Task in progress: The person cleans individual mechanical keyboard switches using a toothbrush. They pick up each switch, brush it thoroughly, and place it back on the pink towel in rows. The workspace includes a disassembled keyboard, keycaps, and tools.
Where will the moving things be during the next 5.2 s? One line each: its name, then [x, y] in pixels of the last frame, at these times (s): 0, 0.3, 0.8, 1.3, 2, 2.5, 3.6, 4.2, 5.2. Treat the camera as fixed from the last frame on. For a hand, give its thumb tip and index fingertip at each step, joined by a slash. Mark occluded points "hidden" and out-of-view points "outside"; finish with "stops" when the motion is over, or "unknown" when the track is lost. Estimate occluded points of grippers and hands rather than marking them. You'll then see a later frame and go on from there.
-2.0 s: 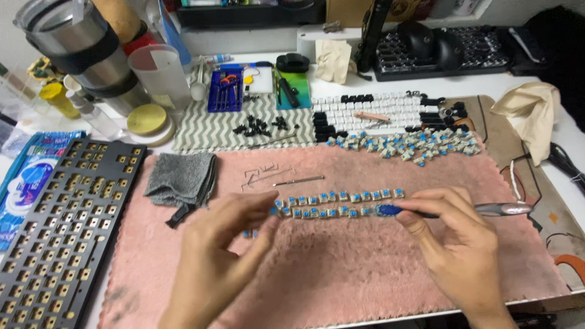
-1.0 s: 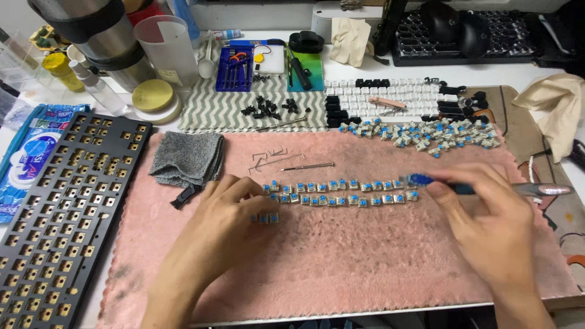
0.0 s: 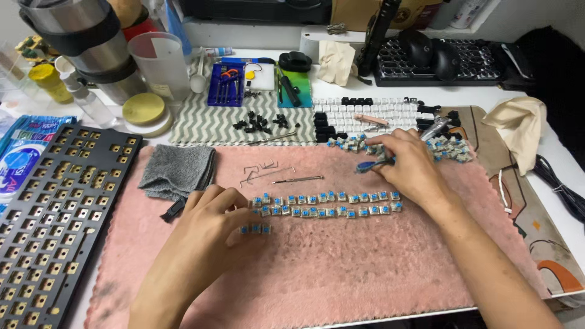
blue and silver toothbrush: [407, 149] [405, 149] [402, 145] [398, 148] [394, 209] [421, 212] [438, 219] [448, 222] [454, 225]
blue-stem keyboard switch: hidden hidden hidden hidden [340, 214] [328, 228] [341, 244] [342, 247] [357, 266]
left hand: [246, 238]/[263, 225] [266, 240]/[269, 226] [276, 236]/[274, 228] [282, 240]/[279, 234] [332, 235]/[332, 200] [330, 239]/[330, 219] [344, 260]/[336, 236] [339, 250]/[340, 242] [352, 269]/[355, 261]
right hand: [370, 168]/[366, 144] [369, 159]/[371, 144] [368, 158]/[375, 150] [371, 165]/[375, 149] [347, 223]/[343, 208] [379, 234]/[383, 191] [387, 225]/[383, 221] [412, 234]/[384, 238] [408, 248]/[388, 250]

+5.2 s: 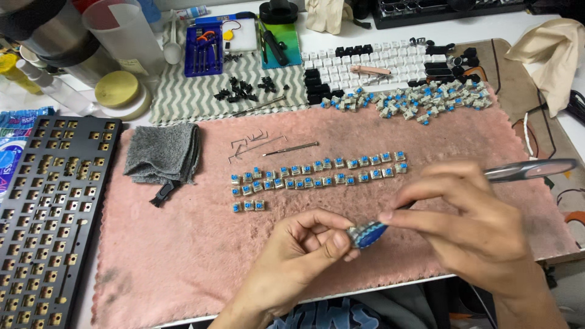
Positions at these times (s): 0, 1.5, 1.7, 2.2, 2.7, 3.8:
blue and silver toothbrush: [460, 184] [423, 182] [431, 175] [430, 183] [425, 187] [452, 165]
blue-stem keyboard switch: [353, 235] [342, 225] [342, 225] [332, 230] hidden [270, 200]
left hand: [346, 239]/[351, 229] [352, 244]/[337, 204] [353, 242]/[334, 200] [344, 234]/[336, 192] [332, 233]/[332, 195] [271, 210]/[273, 196]
right hand: [406, 214]/[382, 218] [382, 213]/[365, 209] [384, 201]/[369, 195] [387, 211]/[366, 206] [378, 216]/[358, 212] [407, 181]/[383, 179]

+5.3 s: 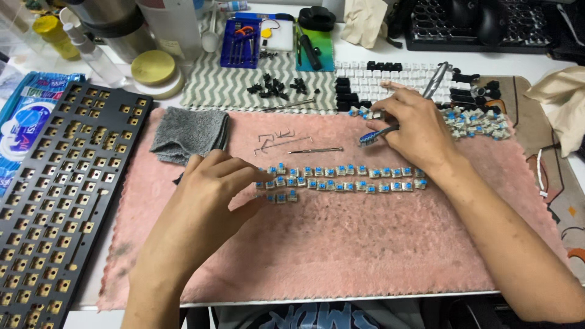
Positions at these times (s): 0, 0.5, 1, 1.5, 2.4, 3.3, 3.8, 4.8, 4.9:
blue and silver toothbrush: [409, 114] [421, 118] [423, 207] [452, 230] [469, 211] [464, 208] [449, 209] [471, 198] [464, 202]
blue-stem keyboard switch: hidden hidden [376, 215] [367, 225] [369, 225] [353, 211] [357, 214] [364, 213] [366, 215]
left hand: [268, 207]/[268, 183] [275, 200]/[277, 188] [373, 241]/[380, 205] [372, 240]/[369, 224] [371, 243]/[365, 218] [358, 225]/[347, 209] [352, 227]/[353, 212] [354, 212]/[379, 202] [358, 215]/[385, 207]
right hand: [368, 126]/[373, 108] [390, 129]/[384, 117] [369, 224]/[367, 208] [400, 241]/[409, 227] [423, 224]/[408, 217] [421, 211]/[403, 201] [406, 218]/[393, 208] [423, 207]/[410, 198] [422, 210]/[401, 206]

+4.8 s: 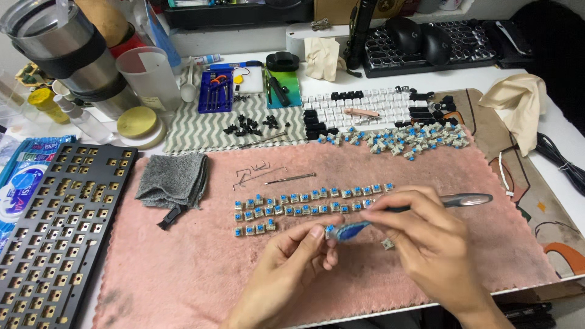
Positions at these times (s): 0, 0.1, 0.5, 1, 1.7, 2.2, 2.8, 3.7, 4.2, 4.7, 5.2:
blue and silver toothbrush: [415, 207] [409, 211] [403, 211] [409, 203] [415, 203] [413, 202] [439, 191] [446, 191] [452, 186] [422, 232] [399, 232]
blue-stem keyboard switch: [330, 232] [331, 234] [329, 231] [331, 235] [329, 229] [329, 228] [279, 207] [283, 224] stops
blue-stem keyboard switch: [388, 244] [388, 244] [388, 244] [388, 244] [388, 244] [388, 244] [388, 244] [388, 244] [388, 244] [388, 242] [355, 246]
left hand: [320, 232]/[344, 220] [322, 234]/[349, 224] [321, 231]/[337, 213] [323, 235]/[330, 242] [324, 240]/[330, 218] [329, 240]/[316, 205] [278, 211]/[274, 198] [287, 234]/[284, 224] [286, 230]/[296, 219] [281, 232]/[276, 225] [338, 252]/[347, 230]
right hand: [378, 219]/[363, 213] [377, 223]/[356, 221] [366, 227]/[353, 224] [379, 214]/[362, 214] [380, 215]/[364, 212] [379, 214]/[362, 210] [402, 198]/[383, 195] [405, 193]/[391, 189] [413, 191]/[398, 185] [392, 261]/[382, 236] [351, 262]/[349, 238]

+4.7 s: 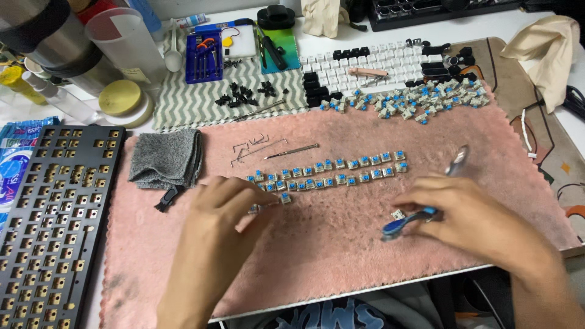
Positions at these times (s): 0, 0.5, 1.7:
blue and silver toothbrush: [435, 203] [413, 207] [417, 182]
blue-stem keyboard switch: [398, 215] [364, 225] [343, 219]
left hand: [282, 212]/[276, 205] [344, 230]/[354, 206] [336, 231]/[345, 209]
right hand: [402, 234]/[391, 208] [359, 240]/[357, 215] [374, 208]/[354, 194]

